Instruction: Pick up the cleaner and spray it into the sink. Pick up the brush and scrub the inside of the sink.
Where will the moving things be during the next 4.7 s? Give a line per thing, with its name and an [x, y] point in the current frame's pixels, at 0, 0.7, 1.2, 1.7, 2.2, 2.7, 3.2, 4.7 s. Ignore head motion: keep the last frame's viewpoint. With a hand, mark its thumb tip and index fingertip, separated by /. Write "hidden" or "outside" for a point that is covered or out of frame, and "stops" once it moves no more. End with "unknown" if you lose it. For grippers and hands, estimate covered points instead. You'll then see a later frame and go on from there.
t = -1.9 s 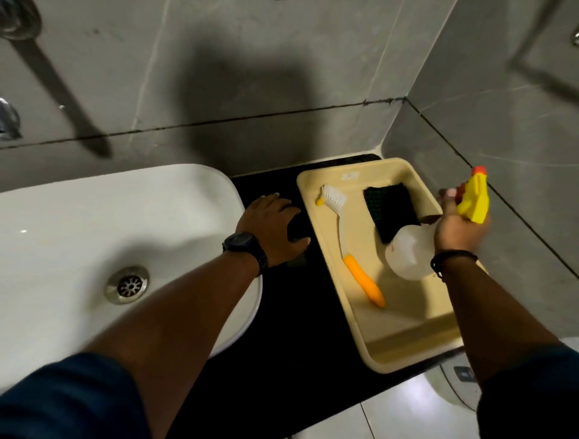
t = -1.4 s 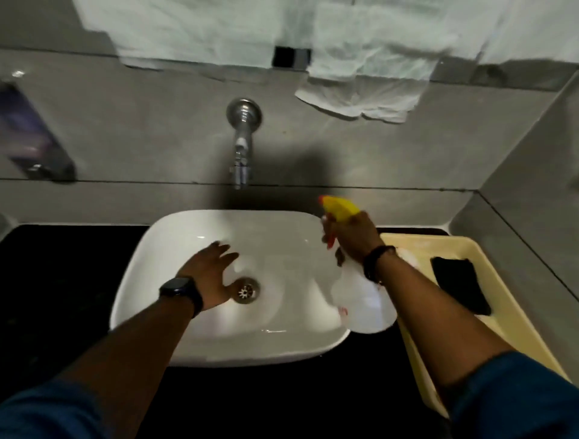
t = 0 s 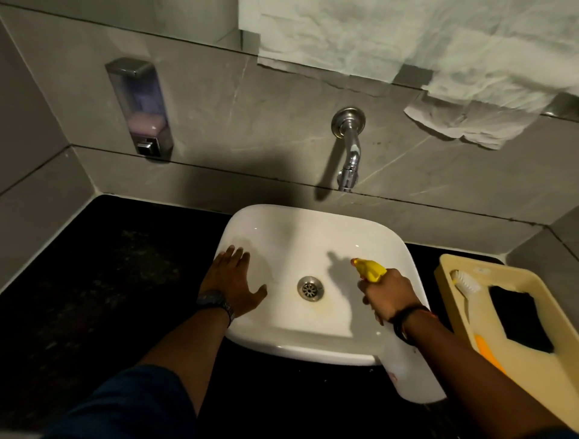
white spray bottle with yellow and red trigger: [401, 344] [558, 343] [555, 364] [567, 366] stops
white scrub brush with orange handle: [480, 331] [480, 331] [480, 331] [480, 331] [506, 317] [345, 273] [344, 273] [331, 323]
left hand: [265, 284]/[246, 249] [455, 297]/[440, 263] [447, 297]/[439, 266] [447, 300]/[440, 266] [448, 302]/[433, 273] [255, 263]/[225, 231] [251, 271]/[238, 232] [252, 274]/[243, 235]
right hand: [363, 282]/[359, 283] outside outside [497, 345]/[514, 345] [505, 326]/[504, 341] [351, 276]/[364, 290] [342, 278]/[358, 286] [331, 304]/[358, 331]

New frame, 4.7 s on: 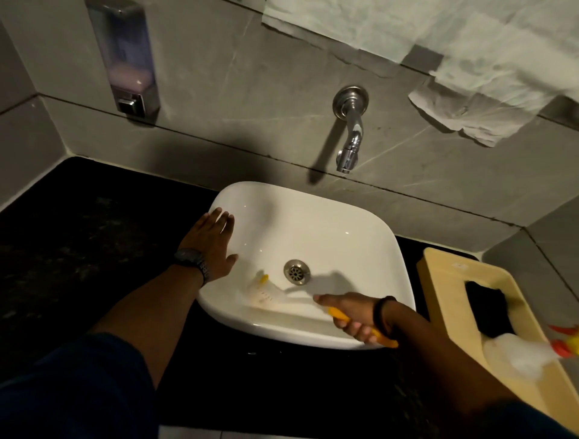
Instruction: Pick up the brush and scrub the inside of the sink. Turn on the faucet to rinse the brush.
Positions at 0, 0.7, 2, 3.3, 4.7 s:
white scrub brush with orange handle: [317, 305] [325, 310] [344, 269] [392, 216] [398, 216]
left hand: [237, 252]/[230, 211] [237, 250]/[231, 210] [235, 244]/[230, 210] [349, 143]/[344, 150] [358, 156]/[349, 149]
right hand: [318, 286]/[343, 314] [329, 304]/[367, 326] [348, 273]/[372, 287] [393, 210]/[427, 237] [397, 212]/[428, 243]

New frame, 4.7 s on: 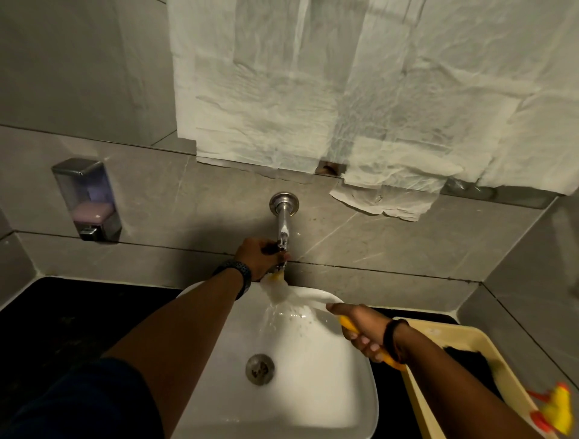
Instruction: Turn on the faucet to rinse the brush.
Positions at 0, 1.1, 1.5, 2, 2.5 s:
white scrub brush with orange handle: [327, 310] [352, 307] [351, 306] [378, 305] [444, 384]
left hand: [288, 255]/[283, 248] [290, 250]/[286, 215] [288, 248]/[286, 215] [297, 259]/[294, 223] [390, 362]/[379, 328]
right hand: [327, 305]/[356, 335] [353, 313]/[382, 332] [354, 311]/[382, 325] [384, 315]/[406, 343] [445, 400]/[453, 414]

